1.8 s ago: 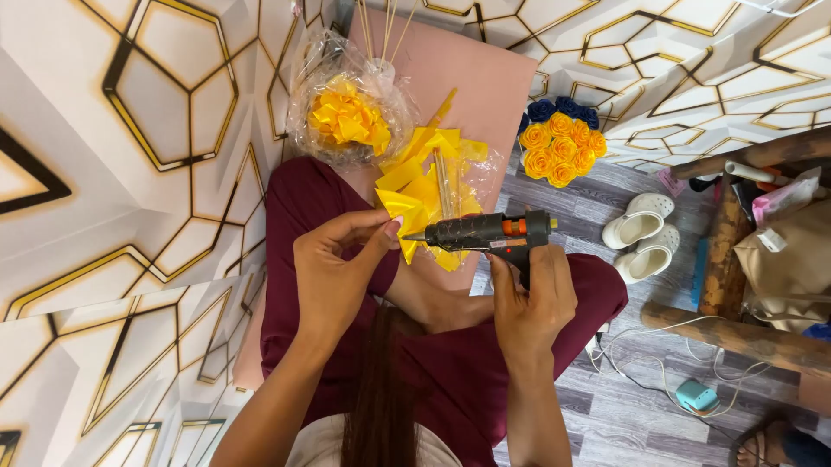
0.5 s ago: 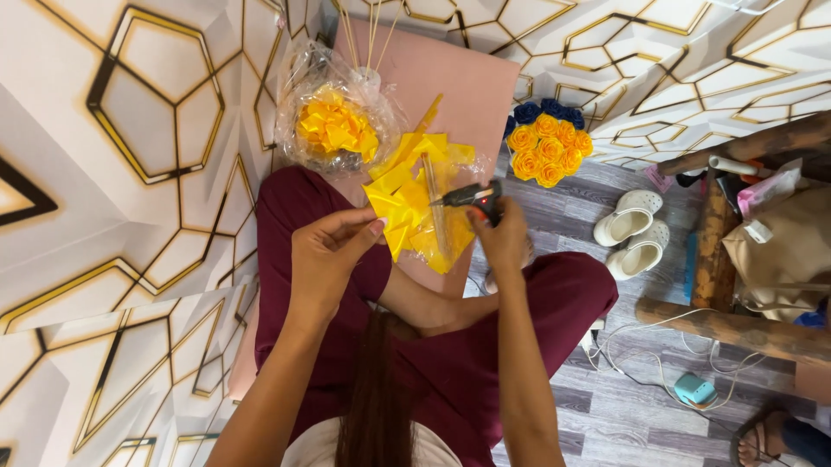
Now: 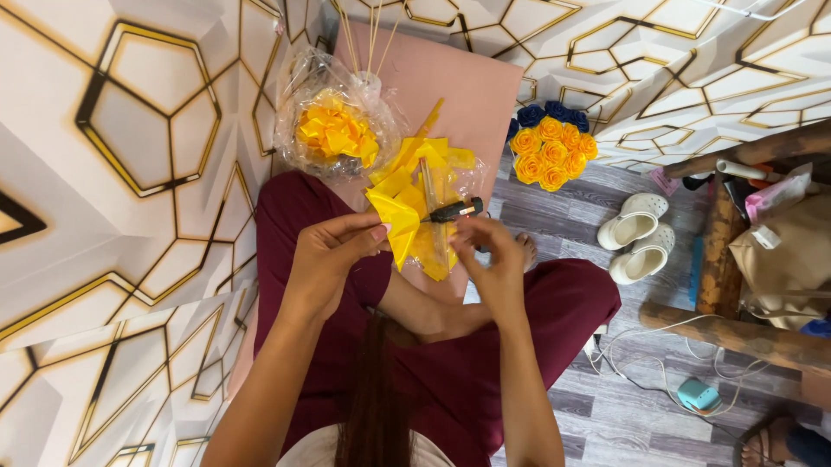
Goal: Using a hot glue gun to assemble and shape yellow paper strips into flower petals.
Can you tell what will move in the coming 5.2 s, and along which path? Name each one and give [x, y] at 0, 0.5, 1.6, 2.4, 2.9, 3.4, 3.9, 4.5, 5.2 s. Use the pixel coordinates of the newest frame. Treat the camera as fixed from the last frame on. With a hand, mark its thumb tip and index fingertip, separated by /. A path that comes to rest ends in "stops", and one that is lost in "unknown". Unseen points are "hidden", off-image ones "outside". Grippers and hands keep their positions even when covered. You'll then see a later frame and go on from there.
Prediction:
folded yellow ribbon petal: [397, 224] [409, 242] [430, 249] [429, 258] [430, 267] [433, 270] [435, 271] [435, 277] [431, 292]
left hand: [386, 231]/[384, 215] [392, 248]/[398, 230] [421, 282]/[436, 272] [418, 298]/[438, 282] [423, 313]/[431, 297] [424, 301]/[427, 299] [415, 300]/[429, 297] [420, 302]/[421, 294] [398, 293]/[421, 281]
right hand: [447, 243]/[457, 222] [421, 269]/[419, 273] [433, 280]/[442, 276] [437, 291]/[471, 260] [436, 300]/[472, 265] [450, 301]/[480, 265] [443, 292]/[475, 260] [463, 272]/[452, 253] [443, 281]/[441, 280]

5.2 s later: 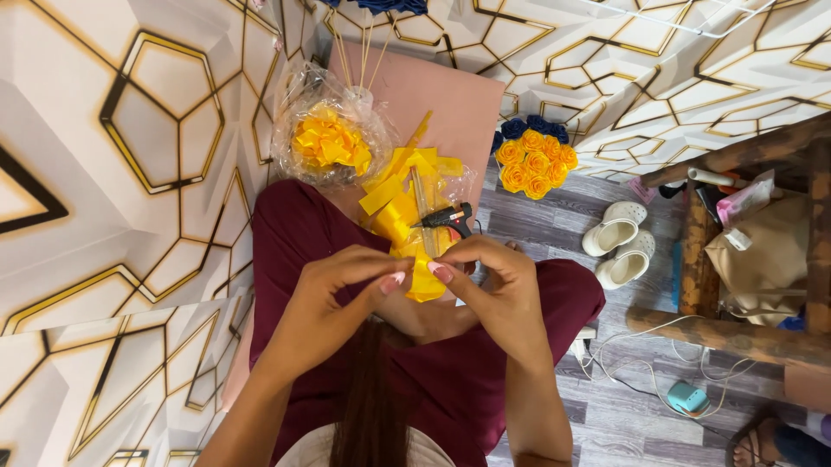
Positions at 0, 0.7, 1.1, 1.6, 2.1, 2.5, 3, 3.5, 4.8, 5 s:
folded yellow ribbon petal: [425, 278] [421, 284] [417, 289] [417, 302] [414, 308] [413, 306] [415, 301] [415, 292] [412, 285] [411, 287]
left hand: [394, 278]/[415, 266] [407, 279]/[420, 266] [408, 280]/[420, 268] [411, 285]/[421, 271] [407, 286]/[419, 275] [408, 287]/[418, 275] [395, 285]/[415, 271] [404, 288]/[418, 270] [411, 278]/[414, 273] [408, 277]/[413, 274]
right hand: [435, 268]/[433, 268] [428, 270]/[431, 271] [424, 273]/[422, 258] [424, 282]/[425, 276] [423, 287]/[423, 287] [425, 287]/[423, 287] [431, 280]/[418, 280] [436, 276]/[426, 268] [421, 270]/[423, 265] [422, 270]/[424, 267]

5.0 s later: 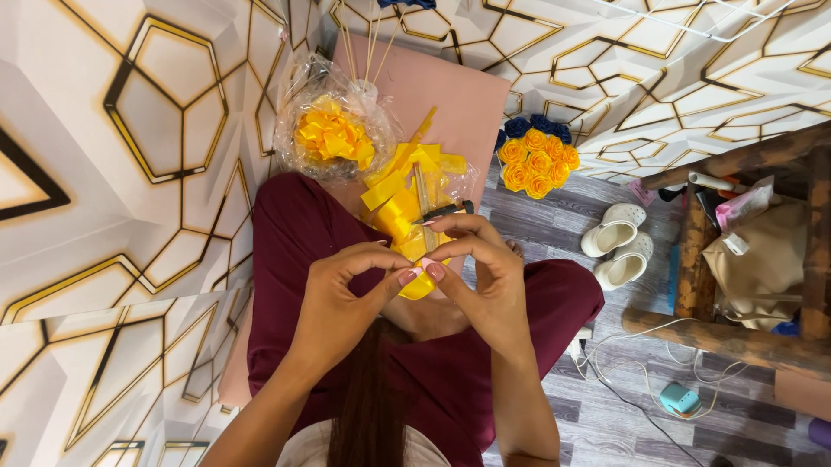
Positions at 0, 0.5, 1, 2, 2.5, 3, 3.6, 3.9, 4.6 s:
folded yellow ribbon petal: [415, 282] [406, 283] [408, 275] [386, 260] [339, 172] [363, 152] hidden hidden hidden
yellow ribbon strip: [384, 191] [384, 191] [384, 191] [384, 191] [384, 191] [384, 191] [383, 187] [384, 196] [340, 208]
left hand: [413, 271]/[418, 268] [402, 268]/[409, 265] [402, 264]/[409, 261] [384, 251]/[380, 248] [243, 216]/[268, 250] [307, 236]/[301, 238] [306, 276]/[288, 241] [388, 231]/[396, 217] [349, 215]/[365, 225]
right hand: [426, 265]/[429, 262] [433, 257]/[437, 254] [424, 263]/[427, 264] [402, 251]/[403, 250] [349, 158]/[350, 165] [389, 224]/[381, 217] [401, 180]/[406, 178] [413, 202]/[411, 198] [447, 228]/[470, 220]

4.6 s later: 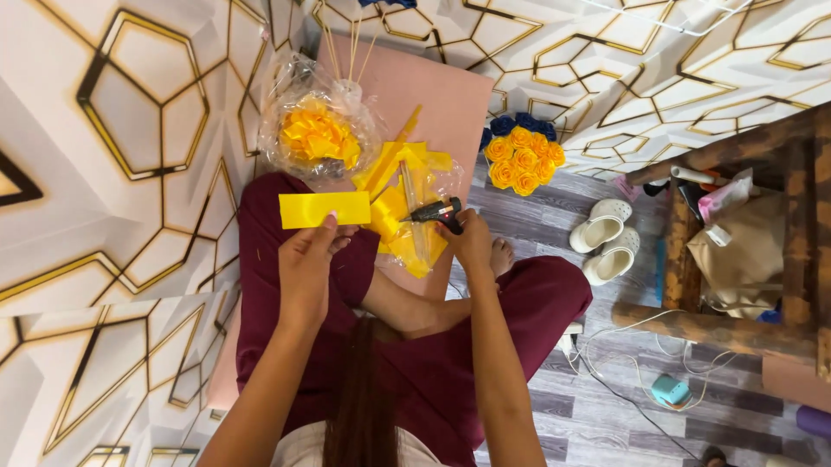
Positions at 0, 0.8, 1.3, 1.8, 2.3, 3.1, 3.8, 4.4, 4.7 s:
black hot glue gun: [439, 211] [466, 199] [530, 208] [526, 211] [527, 213] [517, 215] [495, 201] [476, 194] [474, 193]
yellow ribbon strip: [325, 209] [305, 213] [366, 214] [363, 217] [363, 220] [362, 222] [399, 246] stops
left hand: [334, 215]/[350, 225] [322, 217]/[319, 203] [378, 223]/[373, 206] [378, 228]/[373, 209] [378, 233]/[377, 215] [376, 235]/[376, 215] [399, 244]/[411, 243] [391, 250]/[402, 258] [399, 248]/[411, 259]
right hand: [435, 228]/[458, 220] [458, 216]/[477, 211] [518, 223]/[543, 241] [514, 224]/[547, 236] [514, 230]/[555, 236] [510, 232]/[547, 234] [487, 215]/[524, 208] [479, 210]/[508, 194] [480, 208]/[507, 192]

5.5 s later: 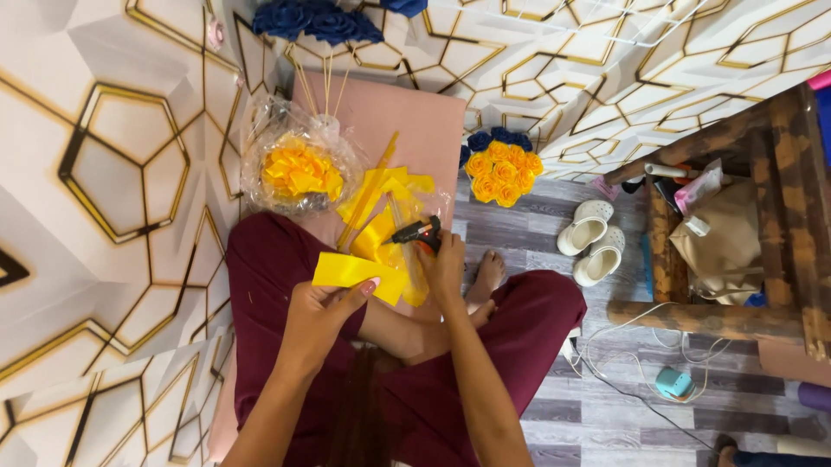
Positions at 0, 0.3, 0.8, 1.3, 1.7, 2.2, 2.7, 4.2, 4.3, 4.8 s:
yellow ribbon strip: [360, 275] [370, 255] [397, 269] [391, 273] [393, 290] [392, 294] [391, 298] [390, 274] [392, 272] [394, 259]
left hand: [375, 279]/[376, 273] [379, 257]/[381, 253] [406, 281]/[413, 272] [417, 287]/[423, 274] [429, 299]/[433, 284] [422, 305]/[430, 292] [417, 309]/[427, 293] [420, 277]/[423, 244] [423, 273]/[425, 243] [434, 278]/[428, 257]
right hand: [416, 246]/[440, 235] [440, 233]/[443, 225] [433, 274]/[445, 272] [449, 286]/[449, 279] [454, 289]/[458, 287] [457, 298]/[449, 295] [451, 291]/[441, 290] [455, 271]/[451, 274] [454, 266]/[455, 269] [459, 259]/[459, 263]

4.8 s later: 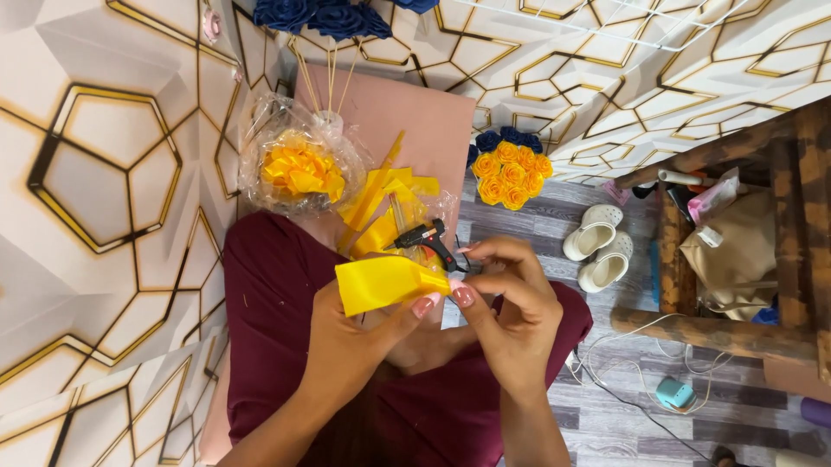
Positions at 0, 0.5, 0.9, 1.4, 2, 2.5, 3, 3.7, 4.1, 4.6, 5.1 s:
yellow ribbon strip: [388, 282] [387, 278] [390, 278] [419, 295] [439, 282] [420, 301] [410, 304] [406, 334] [405, 342] [404, 341] [398, 344]
left hand: [431, 304]/[425, 279] [424, 298]/[424, 278] [427, 300]/[421, 277] [429, 318]/[441, 301] [379, 283]/[379, 293] [406, 288]/[414, 291] [396, 283]/[409, 278] [397, 290]/[407, 289] [402, 292]/[414, 291] [396, 303]/[411, 297] [399, 300]/[411, 303]
right hand: [459, 284]/[458, 288] [456, 286]/[456, 291] [456, 294]/[457, 297] [433, 285]/[432, 278] [454, 274]/[454, 267] [428, 286]/[437, 258] [428, 286]/[425, 283] [427, 310]/[415, 317] [436, 334]/[414, 326] [422, 322]/[414, 324] [413, 319]/[408, 328]

